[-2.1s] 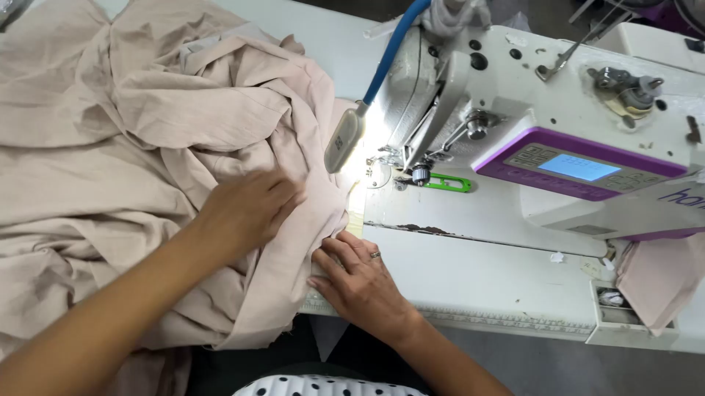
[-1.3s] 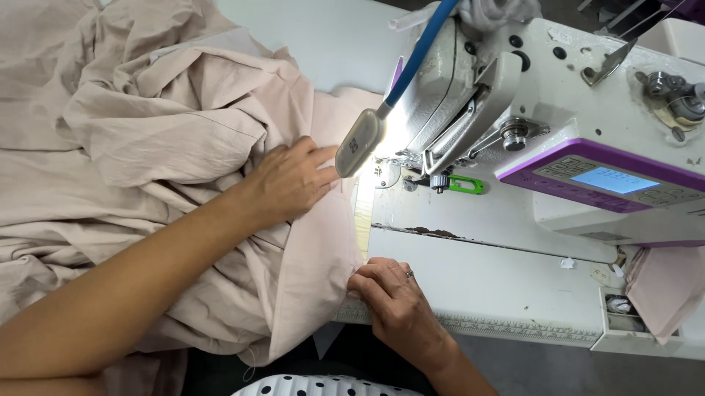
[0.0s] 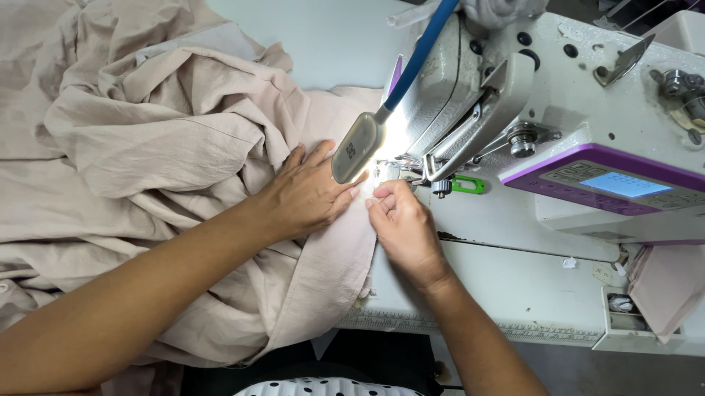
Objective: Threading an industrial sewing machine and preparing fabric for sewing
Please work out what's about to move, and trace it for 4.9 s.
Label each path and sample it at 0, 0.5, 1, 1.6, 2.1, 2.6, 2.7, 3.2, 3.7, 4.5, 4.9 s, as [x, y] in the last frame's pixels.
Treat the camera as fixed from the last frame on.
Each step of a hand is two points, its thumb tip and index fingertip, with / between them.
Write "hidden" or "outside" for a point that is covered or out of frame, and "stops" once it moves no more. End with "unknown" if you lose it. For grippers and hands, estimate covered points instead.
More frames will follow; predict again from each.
pale pink fabric garment: [176, 176] [188, 179] [194, 179] [197, 180] [202, 178] [203, 180] [203, 180] [195, 193] [192, 197] [193, 197] [197, 194]
left hand: [357, 191]/[361, 179] [350, 194]/[352, 162] [346, 191]/[361, 147] [352, 185]/[362, 149] [350, 185]/[364, 151] [346, 183]/[361, 151] [345, 181]/[359, 149] [345, 292]/[339, 240] [321, 246]/[313, 214] [329, 260]/[341, 223] [332, 248]/[344, 225]
right hand: [372, 202]/[379, 197] [365, 232]/[368, 209] [369, 221]/[372, 196] [370, 218]/[373, 193] [369, 217]/[374, 193] [370, 219]/[373, 192] [369, 218]/[372, 193] [362, 279]/[364, 257] [360, 276]/[358, 267] [351, 290]/[358, 257] [339, 287]/[356, 234]

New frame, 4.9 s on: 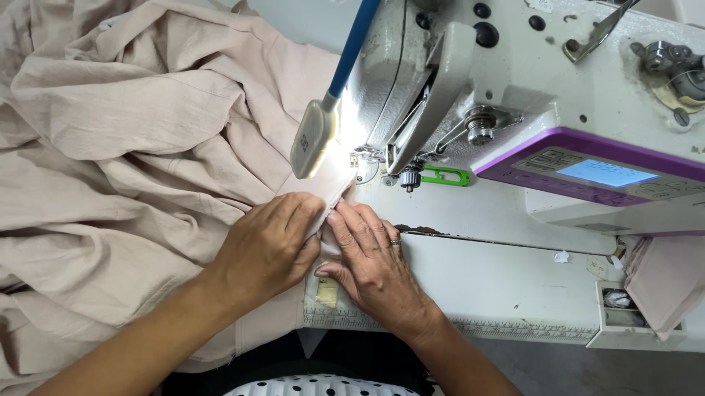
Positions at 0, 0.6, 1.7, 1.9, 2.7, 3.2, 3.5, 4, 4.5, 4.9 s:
pale pink fabric garment: [165, 176] [155, 175] [166, 167] [164, 166] [164, 166] [157, 190] [157, 198] [156, 203] [153, 203] [160, 201]
left hand: [309, 231]/[320, 207] [326, 198]/[334, 199] [329, 202]/[346, 198] [334, 205]/[346, 200] [332, 197]/[352, 186] [314, 317]/[298, 286] [285, 308]/[287, 297] [343, 326]/[321, 311] [302, 332]/[315, 311] [330, 342]/[314, 319]
right hand: [317, 270]/[333, 217] [321, 279]/[325, 240] [325, 283]/[329, 241] [324, 281]/[328, 241] [324, 281]/[333, 238] [344, 276]/[347, 249] [332, 296]/[328, 272] [340, 291]/[341, 278] [331, 303]/[328, 280] [326, 274]/[331, 272]

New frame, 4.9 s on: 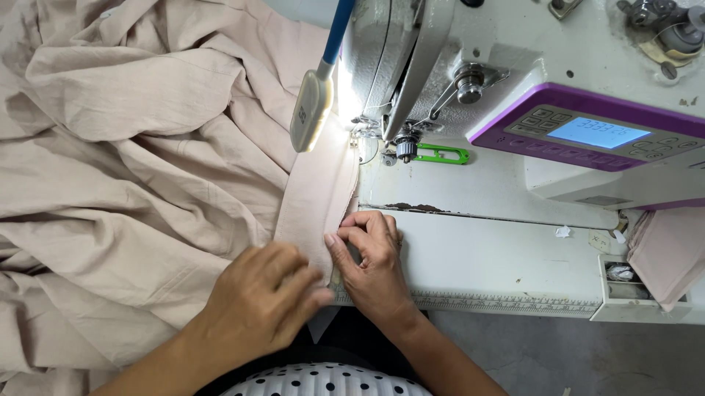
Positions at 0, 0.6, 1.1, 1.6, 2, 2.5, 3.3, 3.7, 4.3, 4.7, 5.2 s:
pale pink fabric garment: [171, 165] [181, 160] [178, 160] [173, 156] [176, 150] [180, 151] [187, 149] [185, 149] [188, 148] [185, 160] [139, 195]
left hand: [333, 296]/[318, 275] [349, 197]/[330, 188] [328, 194]/[337, 197] [332, 192]/[342, 182] [337, 199]/[339, 206] [337, 195]/[339, 205] [335, 176]/[346, 173] [333, 180]/[342, 186] [341, 184]/[345, 192] [343, 180]/[342, 186] [320, 221]/[324, 177]
right hand: [328, 238]/[333, 238] [323, 235]/[325, 238] [322, 257]/[325, 260] [317, 271]/[328, 232] [316, 272]/[329, 234] [317, 272]/[329, 233] [322, 263]/[331, 222] [321, 262]/[331, 221] [322, 263]/[336, 223] [328, 262]/[337, 225] [348, 264]/[348, 235]

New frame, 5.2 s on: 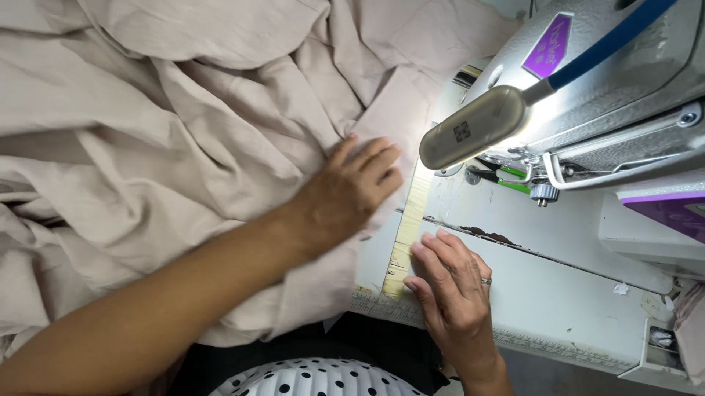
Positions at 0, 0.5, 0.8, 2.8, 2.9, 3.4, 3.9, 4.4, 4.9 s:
pale pink fabric garment: [198, 154] [343, 121] stops
dark metal bobbin case: hidden hidden hidden hidden hidden [499, 334] [500, 309] [479, 274] [475, 272]
left hand: [374, 218]/[397, 176] [350, 321]/[347, 327] [320, 233]/[309, 243] unknown
right hand: [413, 279]/[418, 248] [460, 309]/[473, 274] [462, 316]/[474, 282] [478, 319]/[488, 289] [474, 321]/[486, 291] [541, 349]/[496, 305] [485, 313]/[492, 280] [543, 248]/[562, 230] [540, 245]/[558, 229]

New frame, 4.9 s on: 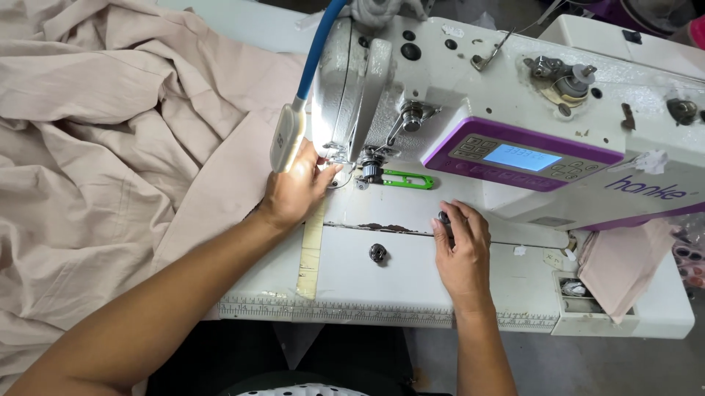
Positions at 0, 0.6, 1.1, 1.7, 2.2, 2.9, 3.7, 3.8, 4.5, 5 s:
left hand: [333, 169]/[323, 159] [327, 188]/[324, 191] [330, 191]/[327, 198] [328, 199]/[326, 206] stops
right hand: [433, 221]/[442, 204] [432, 221]/[440, 204] [444, 222]/[445, 209] [620, 161]/[627, 145] [614, 91]/[608, 96] [595, 80]/[581, 50] [532, 78]/[526, 82] [532, 59]/[528, 57] [540, 75]/[529, 87] [542, 68]/[527, 85]

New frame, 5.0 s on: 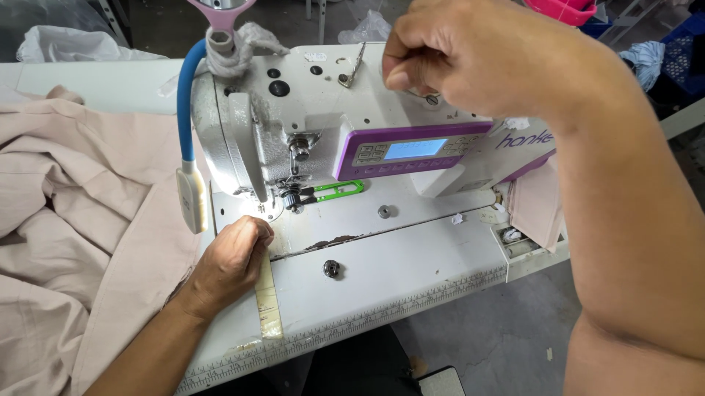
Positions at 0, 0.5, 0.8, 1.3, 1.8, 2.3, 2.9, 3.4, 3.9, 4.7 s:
right hand: [400, 75]/[394, 91] [431, 4]/[433, 20] [490, 12]/outside [475, 47]/[462, 35] [453, 54]/[450, 58] [453, 61]/[457, 65] [457, 49]/[460, 56] [490, 57]/[475, 58] [529, 100]/[504, 83] [513, 130]/[513, 143]

